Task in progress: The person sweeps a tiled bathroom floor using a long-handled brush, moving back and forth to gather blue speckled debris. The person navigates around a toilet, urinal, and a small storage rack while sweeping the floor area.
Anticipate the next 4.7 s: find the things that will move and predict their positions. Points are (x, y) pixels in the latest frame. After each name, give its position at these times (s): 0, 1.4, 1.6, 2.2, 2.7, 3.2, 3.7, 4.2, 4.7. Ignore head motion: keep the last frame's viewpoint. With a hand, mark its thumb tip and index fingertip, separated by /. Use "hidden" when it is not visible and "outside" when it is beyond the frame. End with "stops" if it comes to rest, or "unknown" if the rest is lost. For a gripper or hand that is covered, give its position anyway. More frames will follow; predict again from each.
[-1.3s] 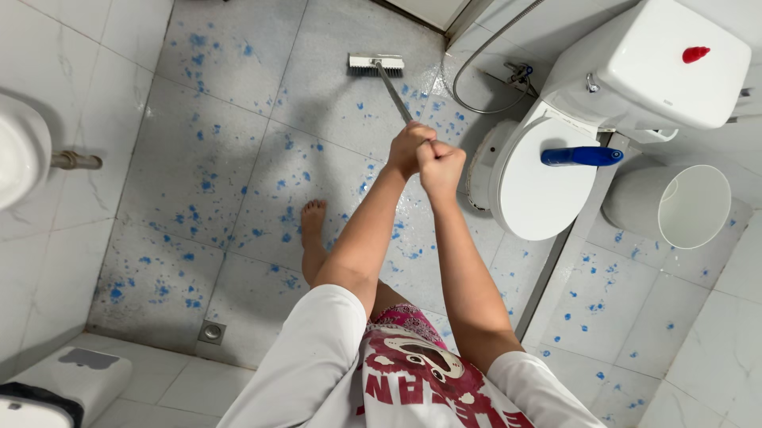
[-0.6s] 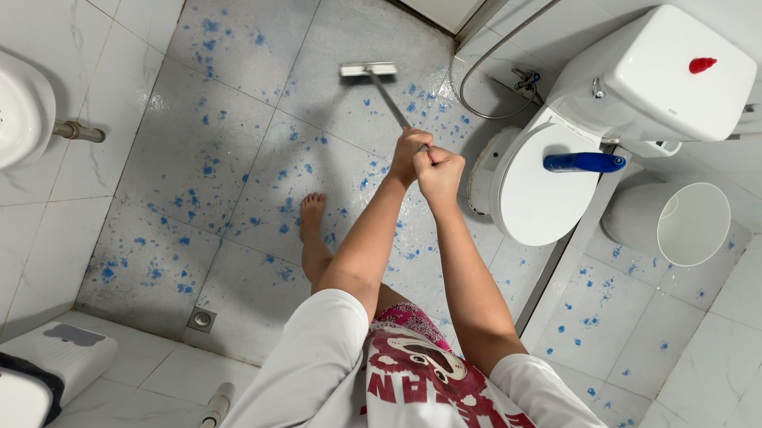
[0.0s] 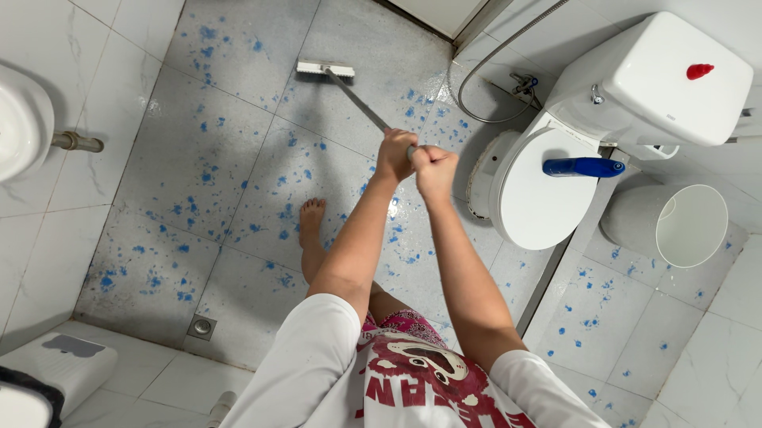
long-handled floor brush with white head and gray handle: (356, 100) (354, 99) (351, 82) (372, 85) (371, 87) (369, 100) (373, 104) stops
left hand: (418, 151)/(412, 153) (415, 145)/(403, 152) (403, 138)/(397, 141) (410, 146)/(404, 147) (408, 148)/(403, 147) (410, 152)/(403, 154) (412, 155)/(400, 157) (415, 161)/(401, 161) (426, 157)/(415, 162)
right hand: (419, 151)/(417, 166) (402, 144)/(407, 165) (391, 142)/(397, 160) (397, 148)/(403, 164) (397, 150)/(402, 167) (399, 154)/(403, 172) (398, 158)/(401, 174) (402, 162)/(408, 180) (416, 156)/(422, 176)

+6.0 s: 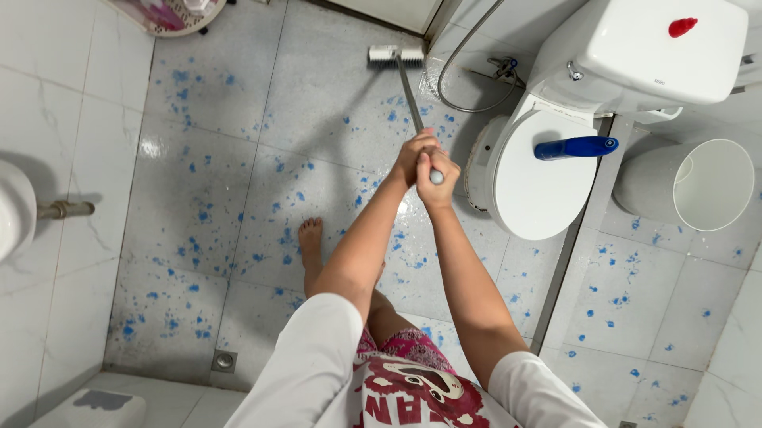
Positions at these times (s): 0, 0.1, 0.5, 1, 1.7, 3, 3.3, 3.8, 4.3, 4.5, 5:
long-handled floor brush with white head and gray handle: (408, 93) (412, 85) (411, 95) (376, 37) outside (361, 9) (399, 26) (398, 48) (399, 71) (402, 69) (370, 73)
left hand: (438, 150)/(434, 150) (436, 145)/(435, 148) (451, 155)/(446, 158) (400, 119)/(397, 122) (353, 72)/(340, 78) (406, 91)/(389, 90) (435, 107)/(415, 108) (437, 110)/(415, 121) (437, 132)/(418, 142) (434, 131)/(416, 138) (416, 135)/(401, 141)
right hand: (424, 153)/(425, 163) (424, 148)/(426, 160) (445, 154)/(444, 171) (386, 117)/(389, 128) (316, 63)/(320, 75) (380, 85)/(380, 99) (406, 98)/(405, 109) (410, 104)/(410, 121) (409, 123)/(411, 140) (405, 124)/(409, 142) (392, 130)/(396, 147)

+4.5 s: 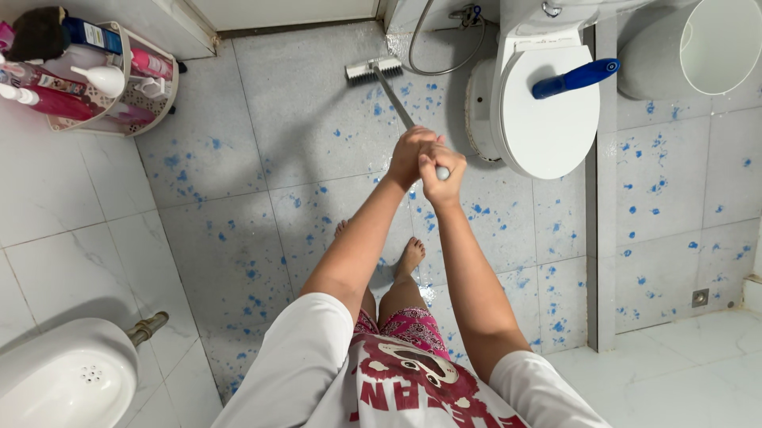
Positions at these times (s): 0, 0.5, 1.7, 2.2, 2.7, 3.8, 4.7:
long-handled floor brush with white head and gray handle: (394, 99) (367, 116) (240, 117) (196, 167) (182, 188) (118, 230) (186, 233)
left hand: (443, 138)/(429, 151) (427, 148)/(415, 159) (320, 140)/(311, 152) (284, 149)/(284, 165) (272, 161)/(268, 173) (211, 189)/(214, 206) (243, 161)/(258, 181)
right hand: (423, 155)/(432, 169) (414, 167)/(424, 180) (296, 169)/(311, 175) (259, 184)/(278, 192) (241, 194)/(261, 198) (189, 238)/(201, 235) (237, 204)/(255, 201)

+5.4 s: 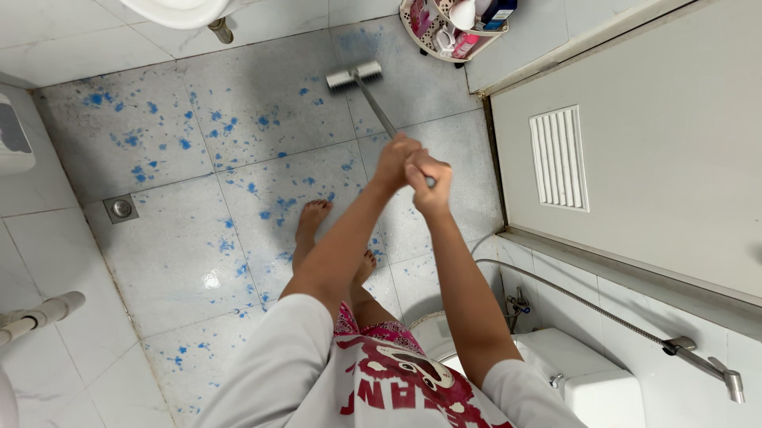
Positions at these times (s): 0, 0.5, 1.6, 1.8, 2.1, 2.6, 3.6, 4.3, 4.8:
long-handled floor brush with white head and gray handle: (374, 105) (366, 71) (393, 48) (384, 50) (380, 52) (386, 80) (388, 117) (386, 137) (374, 135)
left hand: (425, 150)/(413, 167) (399, 131)/(391, 132) (427, 120)/(422, 122) (425, 120)/(416, 120) (422, 111)/(412, 119) (435, 133)/(424, 141) (441, 160)/(424, 173) (441, 176)/(424, 187) (412, 184)/(400, 188)
right hand: (411, 168)/(412, 179) (388, 139)/(388, 146) (417, 127)/(420, 141) (418, 127)/(421, 138) (412, 126)/(416, 137) (428, 148)/(428, 161) (431, 176)/(429, 190) (434, 192)/(432, 209) (402, 204)/(402, 212)

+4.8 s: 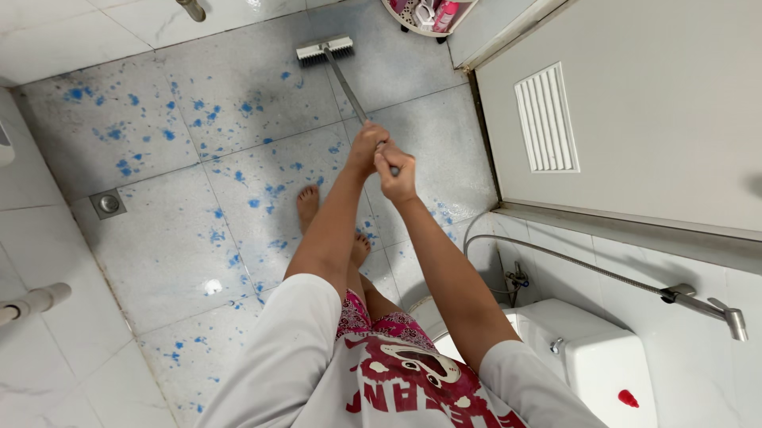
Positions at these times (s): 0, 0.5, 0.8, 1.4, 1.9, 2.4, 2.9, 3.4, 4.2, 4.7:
long-handled floor brush with white head and gray handle: (346, 87) (363, 121) (348, 86) (349, 118) (342, 143) (352, 134) (360, 109) (375, 120) (393, 9) (441, 48)
left hand: (392, 143)/(379, 148) (413, 166)/(400, 175) (391, 146)/(380, 151) (388, 185)/(381, 192) (381, 204)/(369, 210) (399, 191)/(386, 199) (397, 171)/(384, 174) (408, 185)/(393, 188) (422, 71)/(413, 77) (456, 117)/(443, 116)
right hand: (378, 154)/(379, 164) (404, 180)/(405, 196) (376, 156)/(375, 168) (371, 195)/(367, 211) (355, 217)/(353, 233) (373, 204)/(370, 221) (381, 177)/(375, 191) (391, 195)/(386, 210) (417, 69)/(415, 83) (452, 104)/(448, 116)

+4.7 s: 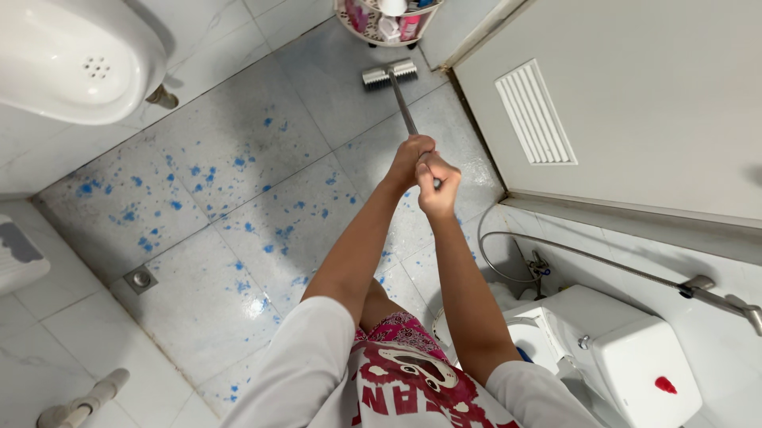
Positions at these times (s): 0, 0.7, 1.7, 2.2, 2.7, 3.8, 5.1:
long-handled floor brush with white head and gray handle: (402, 103) (351, 125) (320, 95) (283, 132) (264, 142) (244, 209) (235, 119)
left hand: (435, 156)/(422, 158) (421, 157)/(418, 166) (377, 138)/(370, 143) (352, 163)/(349, 165) (336, 175)/(334, 177) (287, 212)/(288, 192) (286, 135)/(300, 130)
right hand: (423, 166)/(423, 178) (424, 179)/(421, 195) (362, 162)/(366, 174) (339, 184)/(347, 198) (319, 196)/(321, 207) (255, 282)/(271, 282) (274, 172)/(271, 152)

